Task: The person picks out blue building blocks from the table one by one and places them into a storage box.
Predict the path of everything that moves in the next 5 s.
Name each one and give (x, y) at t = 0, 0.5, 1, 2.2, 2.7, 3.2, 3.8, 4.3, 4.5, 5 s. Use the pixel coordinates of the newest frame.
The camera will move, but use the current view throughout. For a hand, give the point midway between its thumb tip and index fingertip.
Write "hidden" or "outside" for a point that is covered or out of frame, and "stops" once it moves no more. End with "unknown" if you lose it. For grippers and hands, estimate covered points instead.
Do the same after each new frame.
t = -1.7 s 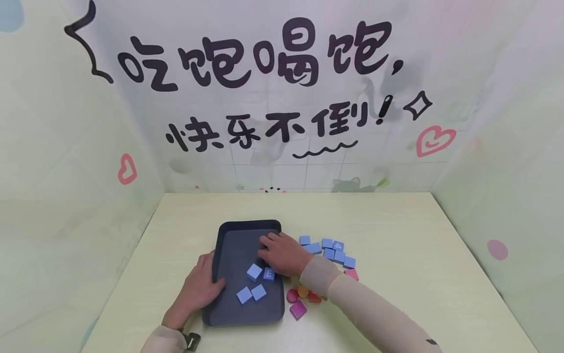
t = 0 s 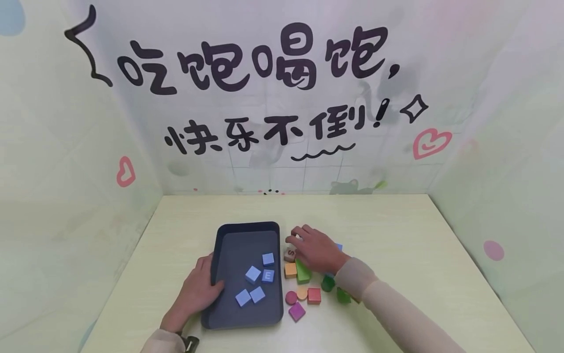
long blue rectangular block: (308, 251) (305, 252) (305, 251) (298, 245) (265, 256) (241, 267) (229, 281) stops
right hand: (282, 246) (294, 252) (294, 253) (286, 245) (257, 257) (233, 266) (221, 280) (223, 284) stops

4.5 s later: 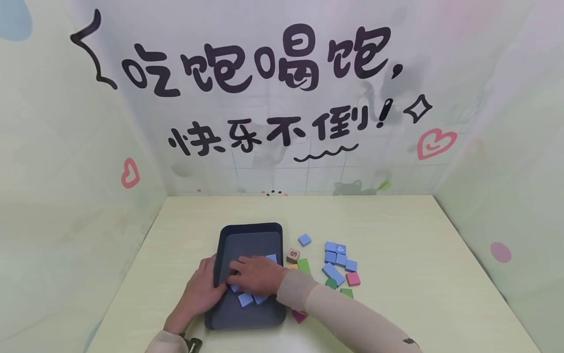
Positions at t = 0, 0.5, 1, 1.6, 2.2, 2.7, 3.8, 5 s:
small blue square block: (305, 240) (305, 240) (305, 240) hidden hidden (302, 239) (275, 238) (252, 258)
right hand: (225, 286) (224, 285) (230, 270) (274, 246) (287, 242) (289, 244) (264, 243) (239, 259)

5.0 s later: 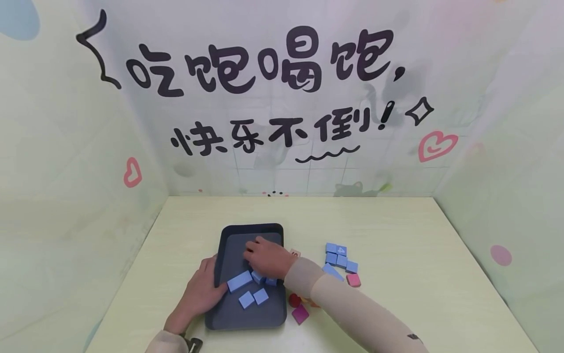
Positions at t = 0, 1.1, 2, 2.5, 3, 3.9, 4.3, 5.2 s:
small blue square block: (352, 267) (352, 267) hidden hidden (352, 266) (350, 254) (327, 248) (272, 294)
right hand: (240, 259) (251, 252) (311, 251) (336, 255) (336, 264) (336, 255) (314, 250) (260, 294)

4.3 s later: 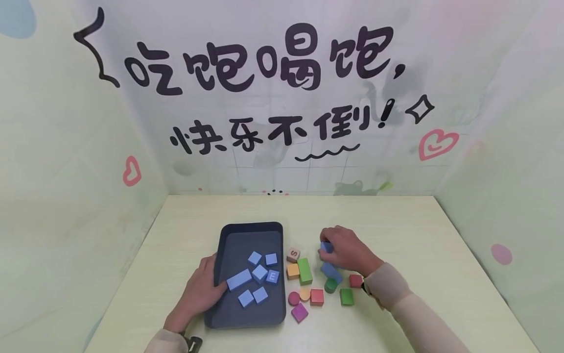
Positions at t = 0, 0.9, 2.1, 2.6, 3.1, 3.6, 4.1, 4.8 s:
small blue square block: (326, 247) (272, 292) (275, 307) stops
right hand: (313, 249) (259, 293) (270, 277) (315, 254) (333, 260) (330, 263) (330, 263) (321, 258)

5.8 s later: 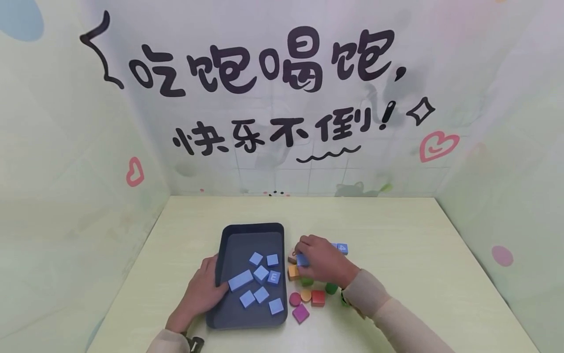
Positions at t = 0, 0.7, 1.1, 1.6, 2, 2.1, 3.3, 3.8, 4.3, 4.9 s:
small blue square block: (302, 260) (264, 291) (255, 311) stops
right hand: (289, 262) (253, 290) (245, 313) (245, 317) (252, 295) (255, 290) (318, 268) (313, 270) stops

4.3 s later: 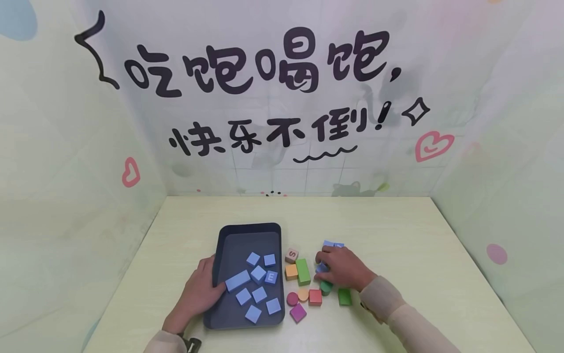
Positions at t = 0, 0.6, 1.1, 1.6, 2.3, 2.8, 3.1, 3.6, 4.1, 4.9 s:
long blue rectangular block: (323, 268) (323, 266) (321, 261) (303, 258) (243, 294) (231, 308) (223, 316) (223, 314) (230, 313) (230, 313)
right hand: (308, 272) (308, 268) (307, 261) (289, 258) (232, 291) (214, 312) (213, 315) (213, 314) (230, 286) (298, 245)

